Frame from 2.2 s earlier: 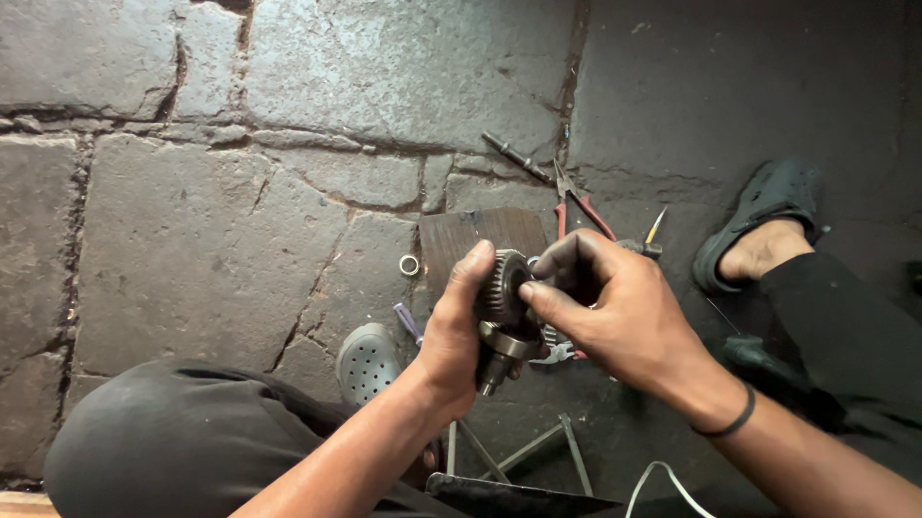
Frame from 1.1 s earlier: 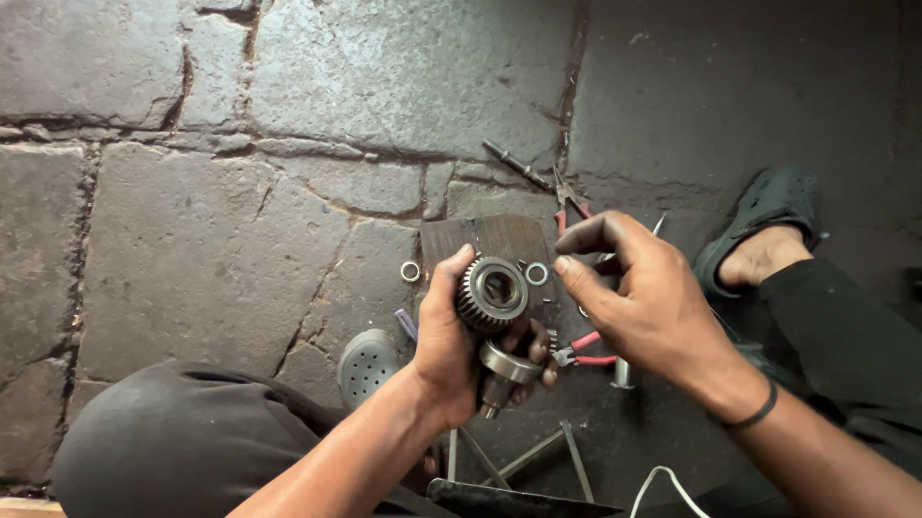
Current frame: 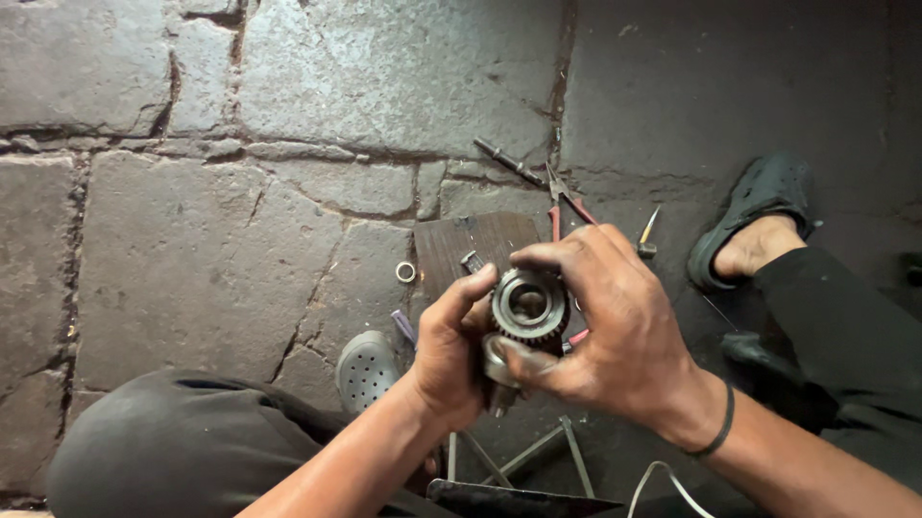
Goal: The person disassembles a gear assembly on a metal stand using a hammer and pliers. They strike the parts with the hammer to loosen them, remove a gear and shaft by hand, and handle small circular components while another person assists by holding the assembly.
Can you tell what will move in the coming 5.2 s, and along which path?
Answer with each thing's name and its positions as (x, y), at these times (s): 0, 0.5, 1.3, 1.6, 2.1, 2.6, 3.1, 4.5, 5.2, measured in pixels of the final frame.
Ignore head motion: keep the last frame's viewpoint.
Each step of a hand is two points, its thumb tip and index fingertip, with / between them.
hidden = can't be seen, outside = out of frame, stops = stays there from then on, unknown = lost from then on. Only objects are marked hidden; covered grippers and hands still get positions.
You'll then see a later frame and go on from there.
toothed steel gear: (530, 305) (540, 294) (669, 208) (665, 227) (646, 232) (619, 225) (639, 188) (600, 200) (629, 199)
steel shaft with bearing: (504, 371) (496, 357) (455, 317) (445, 306) (447, 290) (503, 254) (477, 248) (448, 245) (425, 238)
left hand: (483, 268)/(544, 304) (491, 273)/(532, 293) (458, 278)/(461, 274) (456, 284)/(444, 290) (447, 263)/(439, 274) (490, 207)/(522, 241) (476, 179)/(505, 238) (423, 199)/(468, 226) (384, 190)/(438, 216)
right hand: (501, 345)/(530, 258) (495, 337)/(550, 246) (638, 228)/(658, 197) (633, 244)/(657, 207) (612, 258)/(643, 210) (587, 251)/(616, 200) (593, 235)/(635, 150) (563, 247)/(606, 154) (586, 242)/(637, 154)

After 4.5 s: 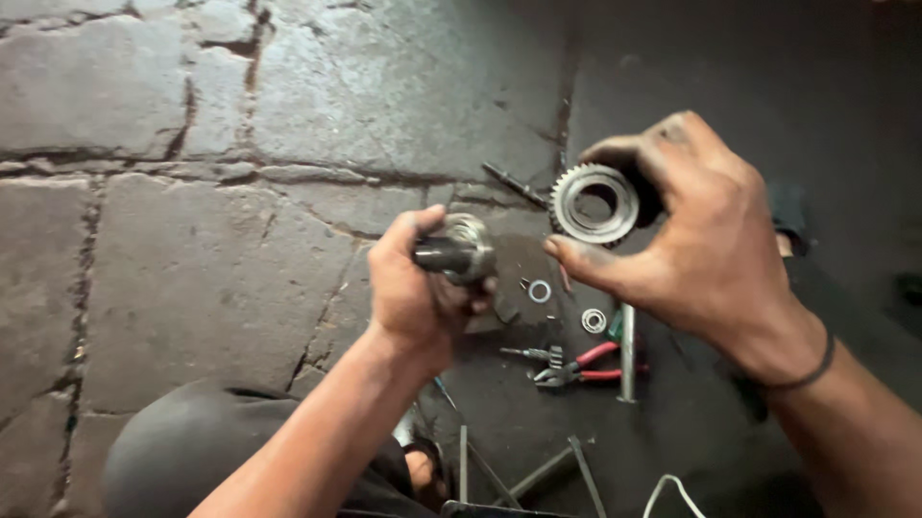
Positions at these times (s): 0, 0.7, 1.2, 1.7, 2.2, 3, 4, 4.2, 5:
toothed steel gear: (594, 204) (620, 203) (621, 208) (610, 210) (611, 220) (564, 277) (519, 277) (473, 256) (442, 241)
steel shaft with bearing: (455, 252) (433, 247) (425, 240) (431, 244) (430, 252) (507, 348) (517, 346) (494, 331) (468, 309)
left hand: (432, 210)/(474, 234) (396, 203)/(445, 227) (397, 197)/(435, 223) (410, 194)/(435, 221) (409, 204)/(436, 227) (505, 244)/(573, 286) (475, 241)/(546, 284) (419, 215)/(512, 267) (388, 206)/(478, 249)
right hand: (561, 248)/(597, 163) (582, 243)/(625, 163) (583, 244)/(625, 171) (573, 257)/(612, 173) (576, 262)/(614, 177) (544, 332)/(565, 220) (579, 275)/(578, 220) (593, 238)/(597, 237) (536, 289)/(546, 279)

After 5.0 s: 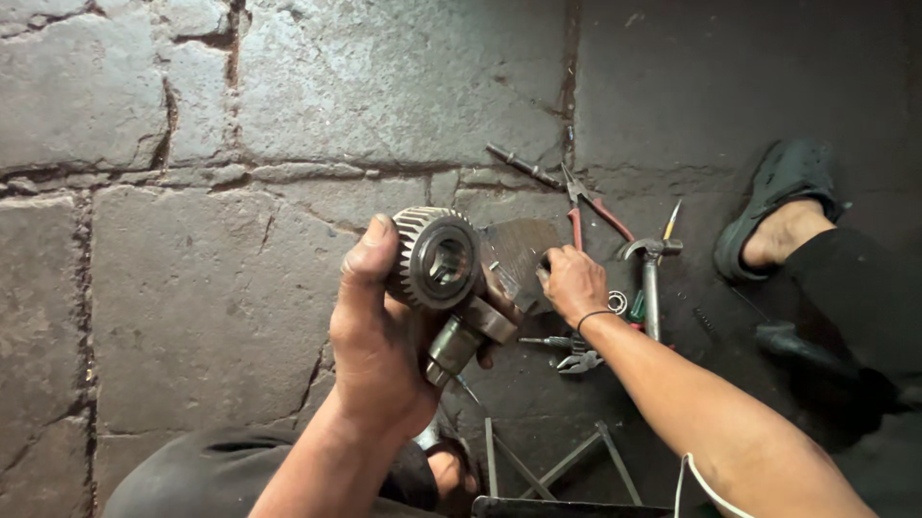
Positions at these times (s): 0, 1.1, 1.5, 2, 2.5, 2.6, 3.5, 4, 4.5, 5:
toothed steel gear: (434, 259) (419, 275) (485, 275) (506, 272) (530, 280) (530, 282) (540, 292) (569, 267) (525, 247) (568, 266)
steel shaft with bearing: (468, 335) (458, 356) (495, 356) (517, 351) (523, 354) (524, 355) (532, 375) (548, 347) hidden hidden
small dark metal pin: hidden hidden (616, 312) (631, 314) (635, 311) (626, 315) (645, 318) hidden hidden hidden
left hand: (367, 226)/(475, 263) (351, 244)/(467, 280) (435, 236)/(518, 279) (457, 231)/(543, 287) (496, 256)/(555, 278) (497, 262)/(561, 279) (486, 262)/(587, 280) (537, 245)/(585, 265) (537, 275)/(529, 226) (637, 326)/(536, 209)
right hand: (539, 272)/(549, 261) (578, 281)/(581, 283) (636, 309)/(613, 307) (655, 305)/(629, 324) (655, 300)/(629, 319) (649, 309)/(625, 321) (663, 302)/(645, 306) (550, 251)/(512, 270) (523, 263)/(481, 276) (526, 245)/(482, 250)

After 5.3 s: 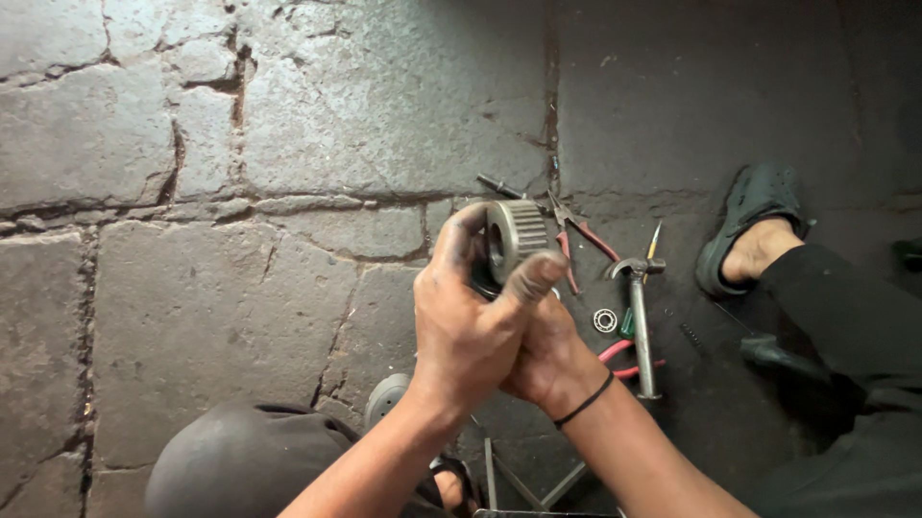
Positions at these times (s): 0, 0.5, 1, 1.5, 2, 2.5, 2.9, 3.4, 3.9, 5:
toothed steel gear: (514, 240) (460, 237) (470, 238) (486, 267) (500, 275) (521, 274) (521, 266) (484, 254) (483, 254) (500, 270)
steel shaft with bearing: hidden (476, 309) (480, 308) (502, 327) (503, 342) (506, 338) (508, 331) (492, 316) (488, 317) (505, 348)
left hand: (554, 263)/(511, 216) (439, 214)/(475, 231) (441, 213)/(484, 242) (452, 234)/(505, 264) (471, 245)/(511, 273) (505, 263)/(529, 244) (510, 254)/(527, 271) (458, 222)/(489, 254) (460, 218)/(489, 251) (469, 247)/(517, 277)
right hand: (502, 258)/(464, 260) (549, 273)/(553, 273) (536, 280)/(533, 268) (515, 231)/(499, 233) (503, 229)/(477, 232) (512, 222)/(469, 230) (508, 247)/(491, 252) (550, 267)/(544, 260) (557, 264)/(540, 254) (532, 301)/(504, 247)

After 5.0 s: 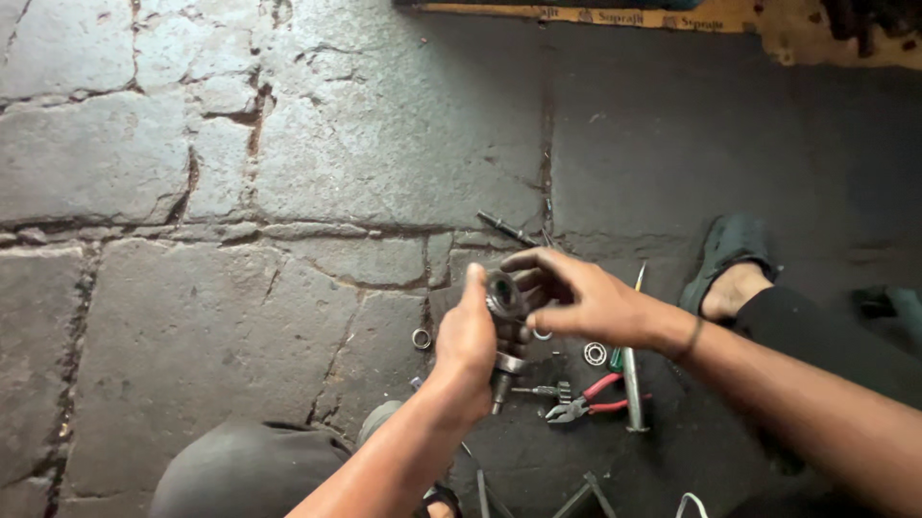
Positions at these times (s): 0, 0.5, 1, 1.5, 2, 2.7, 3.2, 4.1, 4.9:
toothed steel gear: (501, 295) (554, 288) (572, 285) (557, 301) (579, 302) (588, 309) (589, 312) (573, 291) (567, 277)
steel shaft with bearing: (506, 368) (523, 350) (435, 314) hidden hidden (471, 329) (471, 329) hidden hidden
left hand: (472, 272)/(517, 303) (496, 269)/(538, 300) (449, 324)/(433, 309) (471, 343)/(462, 319) (525, 270)/(509, 278) (541, 276)/(604, 303) (539, 281)/(597, 316) (533, 265)/(580, 289) (548, 267)/(576, 261)
right hand: (532, 324)/(505, 274) (541, 325)/(541, 256) (557, 316)/(561, 253) (552, 334)/(547, 270) (575, 341)/(569, 263) (574, 362)/(591, 262) (581, 370)/(580, 263) (605, 336)/(615, 269) (604, 317)/(584, 285)

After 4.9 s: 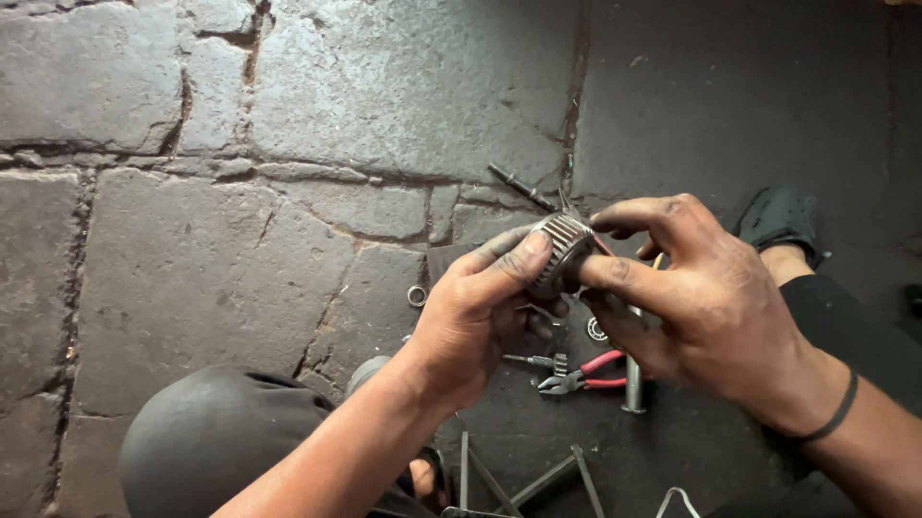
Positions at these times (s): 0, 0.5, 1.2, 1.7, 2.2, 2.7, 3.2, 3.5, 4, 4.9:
toothed steel gear: (558, 253) (555, 253) (549, 252) (545, 250) (545, 255) (529, 246) (560, 256) (559, 265) (567, 288) (588, 265)
left hand: (534, 239)/(572, 236) (533, 241)/(570, 234) (527, 239)/(564, 235) (525, 237)/(562, 235) (522, 240)/(557, 235) (501, 225)/(540, 235) (507, 223)/(578, 243) (508, 219)/(584, 245) (512, 208)/(581, 253) (532, 245)/(570, 210)
right hand: (595, 302)/(573, 263) (612, 285)/(596, 257) (607, 282)/(573, 260) (599, 286)/(570, 260) (580, 297)/(558, 262) (582, 294)/(563, 252) (538, 318)/(571, 201) (539, 325)/(569, 217) (565, 333)/(564, 235) (559, 306)/(605, 199)

